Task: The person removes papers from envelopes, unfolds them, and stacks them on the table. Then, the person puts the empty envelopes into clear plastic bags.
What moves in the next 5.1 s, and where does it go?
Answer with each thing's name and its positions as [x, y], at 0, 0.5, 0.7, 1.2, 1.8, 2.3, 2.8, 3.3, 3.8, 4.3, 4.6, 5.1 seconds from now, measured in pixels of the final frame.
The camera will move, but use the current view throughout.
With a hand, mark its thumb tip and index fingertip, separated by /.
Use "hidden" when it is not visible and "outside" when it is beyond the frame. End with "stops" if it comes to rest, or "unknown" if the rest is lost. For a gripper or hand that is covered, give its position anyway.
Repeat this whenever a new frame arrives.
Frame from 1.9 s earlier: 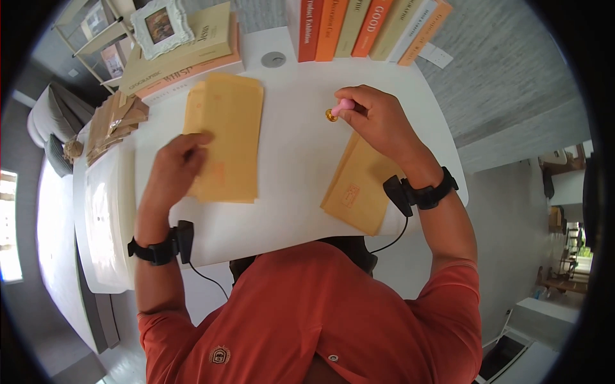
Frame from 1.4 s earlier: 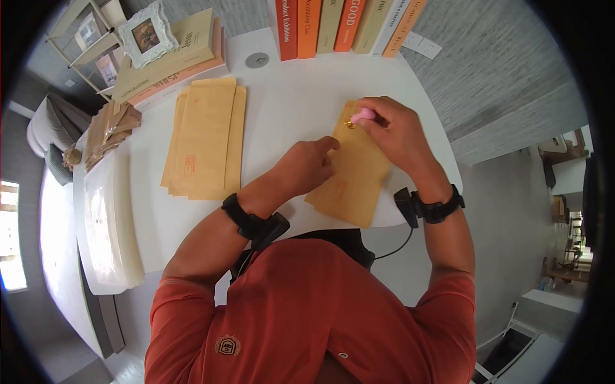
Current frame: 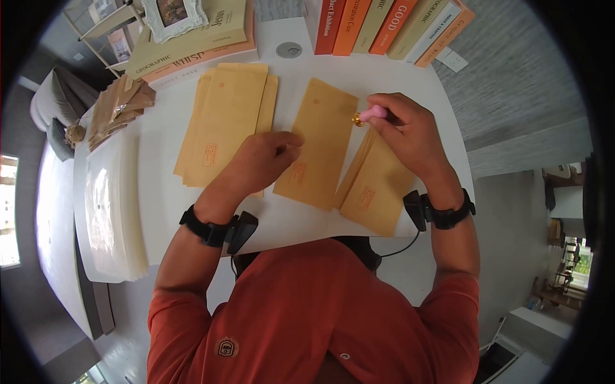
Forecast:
pink-handled brass stamp: [369, 114] [308, 103] [307, 104] [374, 116] [399, 135] [391, 127] [305, 105] [332, 97] [397, 130] [409, 142] [377, 130] [305, 118]
yellow envelope: [316, 144] [315, 153] [315, 153] [253, 133] [220, 122] [220, 122] [220, 122] [220, 122] hidden hidden hidden hidden
yellow envelope: [382, 182] [382, 182] [382, 182] [382, 182] [385, 186] [322, 148] [309, 155] [288, 142] [255, 106] stops
yellow envelope: hidden hidden hidden hidden hidden [380, 179] [380, 179] [380, 179] [377, 174] [369, 162] [311, 165] [312, 170]
left hand: [295, 153]/[299, 144] [287, 162]/[294, 153] [286, 163]/[292, 153] [239, 146]/[255, 124] [365, 175]/[367, 149] [295, 156]/[301, 146] [281, 158]/[289, 154] [257, 150]/[271, 141] [367, 184]/[364, 147] [352, 161]/[359, 141] [286, 166]/[293, 155] [282, 167]/[294, 156]
right hand: [371, 116]/[372, 102] [308, 102]/[306, 95] [306, 103]/[305, 95] [378, 117]/[376, 104] [403, 138]/[401, 124] [394, 129]/[394, 125] [305, 106]/[303, 96] [332, 96]/[332, 83] [400, 132]/[398, 118] [411, 145]/[411, 131] [381, 132]/[378, 118] [305, 119]/[301, 111]

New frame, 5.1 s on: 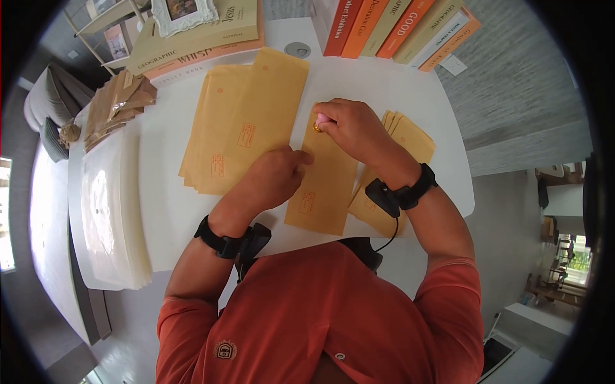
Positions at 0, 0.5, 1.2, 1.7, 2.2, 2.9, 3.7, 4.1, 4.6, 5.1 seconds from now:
pink-handled brass stamp: [321, 121] [399, 120] [438, 146] [339, 119] [340, 117] [440, 153] [371, 132] [340, 131] [424, 131] [453, 160]
yellow envelope: [324, 173] [273, 116] [277, 111] [277, 111] [277, 111] hidden hidden hidden hidden hidden
yellow envelope: [396, 175] [396, 175] [383, 166] [330, 173] [326, 172] [291, 114] [291, 114] [291, 114] hidden hidden
yellow envelope: hidden hidden [399, 179] [399, 179] [399, 179] [401, 177] [352, 180] [343, 183] [288, 124] [341, 132]
yellow envelope: hidden hidden hidden hidden hidden hidden [402, 179] [402, 179] [402, 179] [413, 186]
left hand: [298, 170]/[309, 159] [248, 121]/[253, 105] [363, 172]/[365, 158] [301, 178]/[308, 168] [298, 179]/[306, 167] [392, 191]/[392, 147] [319, 180]/[324, 172] [314, 181]/[325, 175] [239, 127]/[247, 109] [397, 196]/[399, 162]
right hand: [322, 121]/[317, 113] [402, 122]/[399, 107] [440, 151]/[439, 135] [343, 121]/[340, 109] [344, 117]/[340, 105] [442, 157]/[442, 142] [375, 133]/[371, 120] [343, 131]/[337, 123] [425, 136]/[425, 119] [453, 164]/[455, 150]

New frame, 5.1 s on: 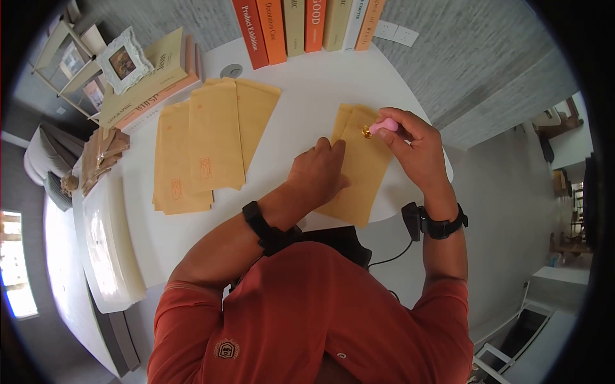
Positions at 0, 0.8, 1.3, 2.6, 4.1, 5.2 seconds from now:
pink-handled brass stamp: [381, 127] [387, 119] [357, 120] [375, 125] [311, 55] [310, 55]
stack of yellow envelopes: [187, 156] [187, 156] [187, 156] [187, 156] [206, 145] [243, 162]
yellow envelope: [357, 168] [371, 171] [299, 175] [363, 169] [211, 138] [228, 172]
left hand: [344, 182]/[338, 147] [359, 201]/[355, 152] [279, 178]/[284, 161] [331, 232]/[349, 204] [192, 195]/[200, 172] [216, 142]/[208, 134]
right hand: [381, 131]/[380, 115] [390, 123]/[389, 106] [363, 123]/[358, 105] [376, 126]/[376, 113] [311, 52]/[309, 50] [251, 159]/[251, 105]

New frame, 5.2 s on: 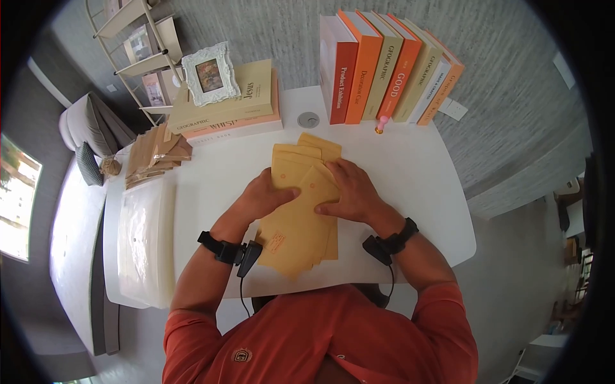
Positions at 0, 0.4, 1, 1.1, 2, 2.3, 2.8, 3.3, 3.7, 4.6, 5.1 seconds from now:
stack of yellow envelopes: [300, 206] [302, 238] [285, 257] [279, 266] [303, 250] [328, 238] [299, 242] [298, 239] [314, 232] [392, 200] [377, 208]
yellow envelope: [300, 219] [300, 257] [285, 278] [281, 289] hidden hidden hidden hidden hidden hidden hidden
stack of clear plastic bags: [146, 240] [146, 240] [146, 240] [146, 240] [146, 240] [146, 240] [146, 240] [146, 240] [146, 240] [146, 240] [158, 248]
left hand: [300, 191]/[286, 177] [290, 241]/[268, 230] [236, 305]/[258, 303] [222, 300]/[255, 297] [270, 288]/[276, 258] [316, 257]/[318, 227] [255, 258]/[251, 227] [253, 256]/[239, 218] [260, 250]/[258, 234] [113, 248]/[112, 240] [125, 240]/[126, 243]
right hand: [320, 211]/[330, 163] [317, 241]/[317, 191] [291, 255]/[302, 209] [283, 264]/[291, 218] [439, 212]/[416, 191] [404, 226]/[381, 206] [337, 260]/[344, 225] [333, 259]/[341, 229] [351, 252]/[356, 224] [410, 174]/[404, 154] [225, 269]/[229, 237]

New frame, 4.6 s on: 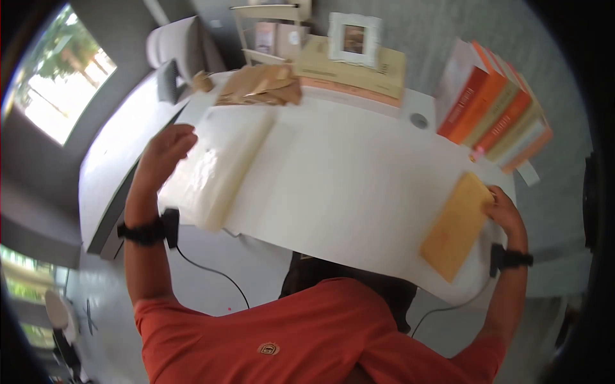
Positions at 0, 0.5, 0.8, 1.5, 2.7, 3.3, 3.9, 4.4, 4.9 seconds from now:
small bunch of yellow envelopes: hidden hidden hidden hidden [455, 225] [466, 230] [487, 228] [437, 203] [438, 197]
stack of clear plastic bags: [219, 168] [226, 171] [272, 183] [378, 192] stops
clear plastic snap bag: hidden hidden [272, 182] [374, 189] [374, 189] [374, 189] [374, 189] [374, 189] [369, 193]
left hand: [192, 137]/[192, 133] [194, 148]/[191, 153] [229, 171]/[224, 165] [317, 172]/[314, 157] [428, 239]/[437, 228] [432, 246]/[435, 239] [358, 159]/[362, 151] [382, 163]/[394, 160] [402, 178]/[419, 180]
right hand: [483, 207]/[484, 188] [313, 208]/[325, 183] [306, 196]/[331, 175] [452, 205]/[474, 188] [469, 226]/[473, 232] [478, 235]/[480, 236] [505, 228]/[499, 211] [463, 201]/[458, 189] [461, 198]/[459, 185]

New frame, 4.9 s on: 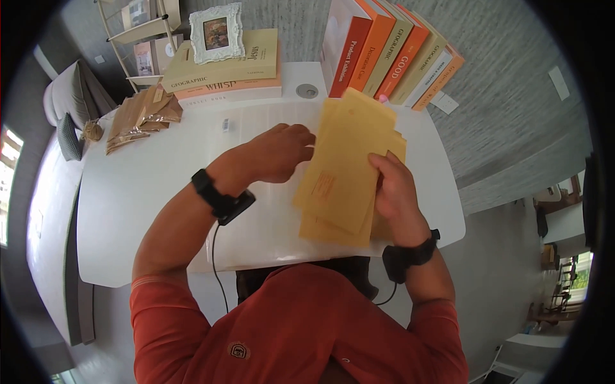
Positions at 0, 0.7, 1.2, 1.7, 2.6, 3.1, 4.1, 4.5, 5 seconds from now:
small bunch of yellow envelopes: [346, 165] [369, 151] [332, 180] [305, 198] [276, 167] [224, 171] [128, 199] [136, 214] [136, 214]
small bunch of yellow envelopes: hidden hidden hidden hidden hidden hidden [376, 180] [376, 180] [389, 188]
clear plastic snap bag: [276, 184] [269, 190] [291, 179] [301, 183] [286, 166] [261, 156] [159, 179] [174, 196] [174, 196]
left hand: [301, 160]/[320, 155] [270, 165]/[274, 165] [298, 138]/[308, 133] [332, 145]/[346, 124] [227, 161]/[244, 154] [205, 172]/[215, 149] [115, 201]/[118, 184] [109, 213]/[103, 201] [349, 203]/[358, 189]
right hand: [371, 158]/[365, 145] [391, 150]/[389, 140] [350, 175]/[339, 159] [323, 170]/[315, 161] [298, 169]/[297, 174] [414, 125]/[406, 117] [394, 156]/[390, 152] [406, 177]/[407, 183] [408, 187]/[410, 193]

